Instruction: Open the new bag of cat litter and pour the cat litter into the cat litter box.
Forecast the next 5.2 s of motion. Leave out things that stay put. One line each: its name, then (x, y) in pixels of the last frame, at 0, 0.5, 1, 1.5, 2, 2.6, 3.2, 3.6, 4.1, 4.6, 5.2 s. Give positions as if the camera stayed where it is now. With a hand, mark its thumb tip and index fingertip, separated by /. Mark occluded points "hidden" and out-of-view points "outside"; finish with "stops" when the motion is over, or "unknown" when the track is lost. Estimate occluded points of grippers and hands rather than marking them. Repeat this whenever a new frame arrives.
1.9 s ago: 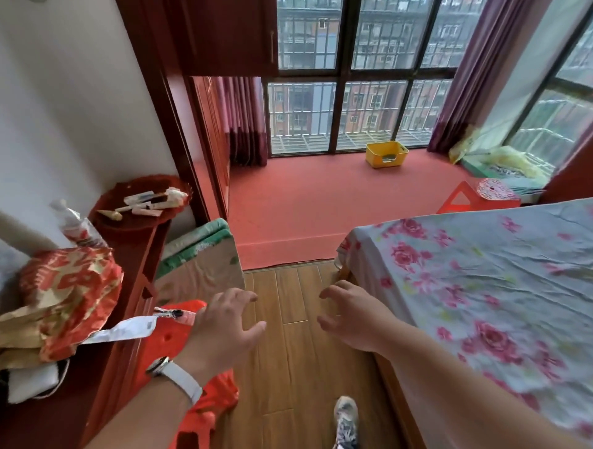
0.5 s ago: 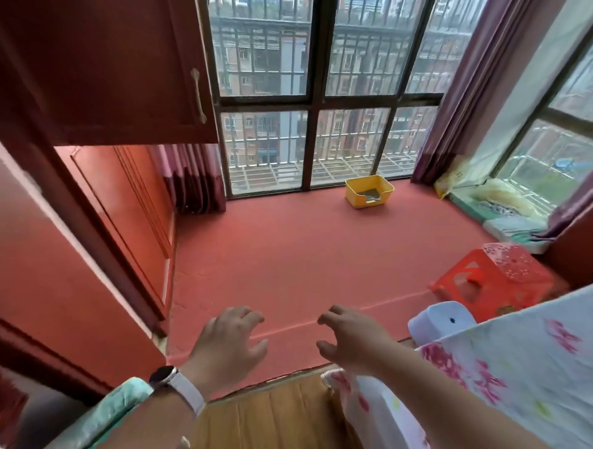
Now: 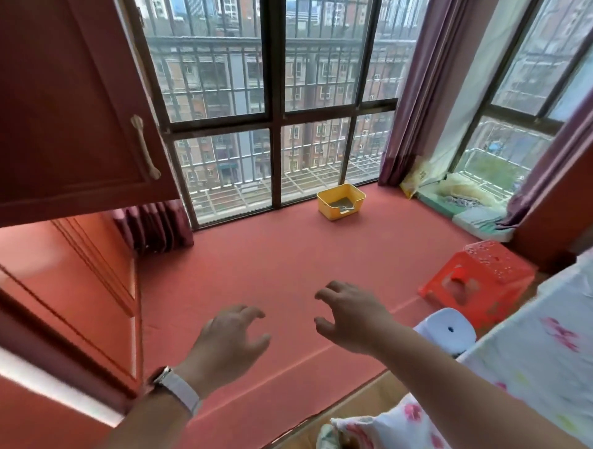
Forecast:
left hand: (270, 333)/(266, 314) (291, 247)/(286, 243) (324, 193)/(318, 193) (304, 155)/(304, 161) (296, 148)/(295, 148) (297, 123)/(291, 129) (329, 117)/(328, 117) (341, 113)/(340, 115) (363, 110)/(364, 111) (406, 111)/(407, 111) (428, 109)/(428, 109)
right hand: (313, 317)/(314, 294) (315, 248)/(317, 240) (342, 196)/(343, 194) (324, 161)/(327, 162) (319, 142)/(322, 144) (312, 124)/(311, 125) (341, 119)/(342, 122) (352, 116)/(354, 118) (375, 111)/(378, 113) (417, 115)/(419, 118) (440, 112)/(442, 115)

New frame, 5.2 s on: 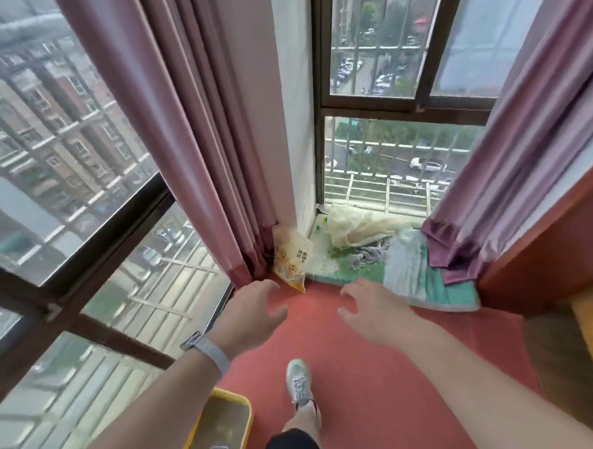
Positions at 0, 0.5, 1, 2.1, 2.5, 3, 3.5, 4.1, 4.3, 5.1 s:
cream and yellow cat litter bag: (293, 256) (293, 256) (293, 256) (290, 253) (291, 255) (298, 263) (310, 264) (275, 258) (265, 276) (240, 320)
left hand: (286, 304)/(279, 286) (264, 221)/(262, 222) (252, 204)/(252, 207) (294, 234)/(294, 236) (292, 237)/(288, 240) (291, 243)/(293, 243) (301, 243)/(301, 246) (259, 230)/(262, 235) (244, 235)/(247, 240) (209, 295)/(196, 286)
right hand: (337, 306)/(339, 291) (300, 221)/(305, 218) (292, 198)/(294, 199) (304, 242)/(310, 241) (304, 240)/(308, 238) (301, 240)/(305, 235) (304, 237)/(310, 231) (270, 240)/(262, 232) (260, 249)/(257, 251) (230, 278)/(239, 283)

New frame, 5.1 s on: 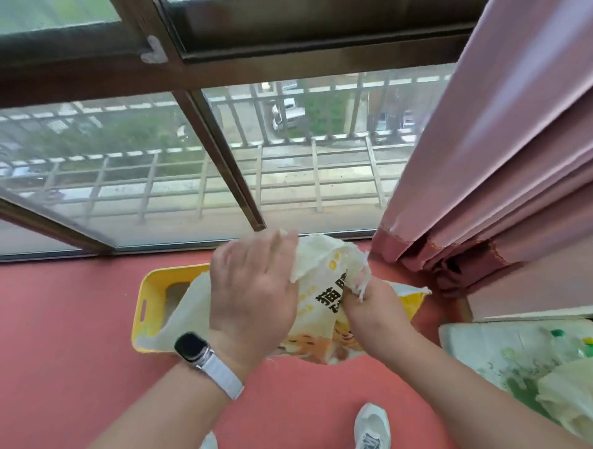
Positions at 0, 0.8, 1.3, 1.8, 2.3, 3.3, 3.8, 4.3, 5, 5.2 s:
cream and yellow cat litter bag: (310, 301) (34, 301) (61, 312) (73, 301) (83, 314) (208, 296) (215, 292) (219, 292) (228, 295) (234, 296)
left hand: (283, 266)/(288, 229) (73, 332)/(72, 275) (65, 297)/(63, 315) (75, 297)/(74, 310) (68, 306)/(55, 318) (193, 288)/(198, 287) (198, 280)/(201, 284) (206, 284)/(206, 283) (221, 287)/(222, 281) (231, 290)/(231, 284)
right hand: (344, 284)/(344, 306) (61, 299)/(44, 323) (89, 317)/(112, 283) (164, 304)/(205, 257) (140, 286)/(158, 280) (237, 273)/(242, 278) (230, 265)/(233, 268) (233, 265)/(235, 270) (222, 267)/(229, 269) (221, 270)/(229, 271)

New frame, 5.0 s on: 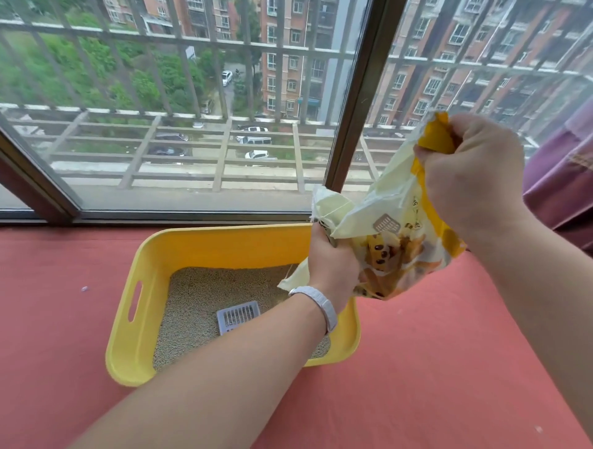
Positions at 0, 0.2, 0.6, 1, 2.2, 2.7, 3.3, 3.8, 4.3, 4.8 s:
cream and yellow cat litter bag: (382, 231) (396, 234) (387, 239) (384, 241) (344, 246) (342, 248) (352, 239) (332, 263) (360, 248) hidden
left hand: (341, 231)/(345, 218) (355, 240)/(359, 227) (363, 243)/(356, 229) (398, 256)/(357, 235) (338, 248)/(318, 238) (330, 257)/(295, 242) (329, 254)/(295, 229) (308, 255)/(272, 229) (310, 244)/(271, 208) unknown
right hand: (422, 138)/(430, 150) (426, 140)/(435, 151) (409, 146)/(415, 154) (400, 149)/(399, 162) (325, 172)/(327, 174) (357, 171)/(359, 167) (384, 152)/(382, 142) (369, 189)/(367, 189) (422, 161)/(423, 160) unknown

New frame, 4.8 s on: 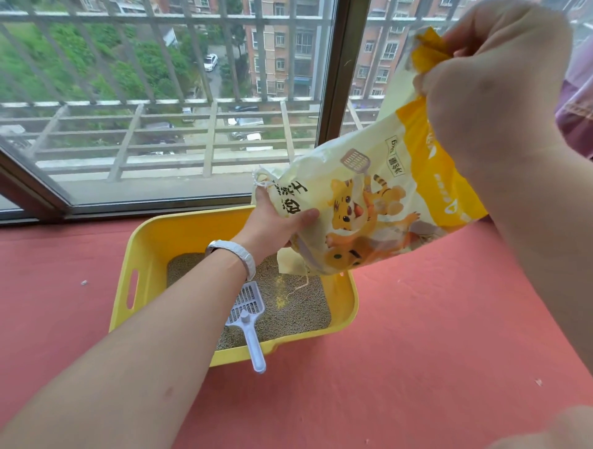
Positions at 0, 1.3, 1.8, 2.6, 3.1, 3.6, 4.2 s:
cream and yellow cat litter bag: hidden hidden (362, 205) (376, 206) (365, 207) (375, 208) (388, 210)

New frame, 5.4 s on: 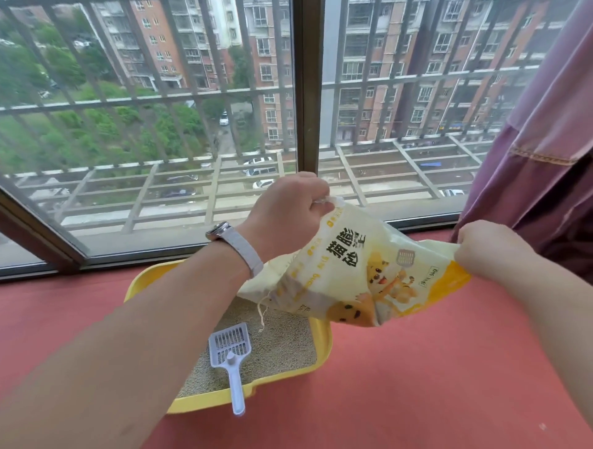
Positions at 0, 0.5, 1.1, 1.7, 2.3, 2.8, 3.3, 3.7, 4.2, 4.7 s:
cream and yellow cat litter bag: (352, 268) (338, 281) (314, 277) (338, 264) (423, 248) (442, 240) (425, 243) (409, 246) (515, 227) outside
left hand: (326, 201)/(305, 211) (324, 209)/(308, 219) (276, 239)/(266, 203) (261, 260)/(247, 283) (345, 202)/(320, 210) (411, 180)/(388, 191) (397, 186)/(381, 198) (366, 205)/(352, 209) (453, 176)/(447, 188) outside
right hand: (473, 254)/(464, 258) (327, 228)/(336, 229) (315, 226)/(326, 241) (357, 208)/(359, 224) (483, 205)/(469, 211) (509, 238)/(498, 233) (471, 201)/(467, 210) (457, 215)/(452, 218) outside outside

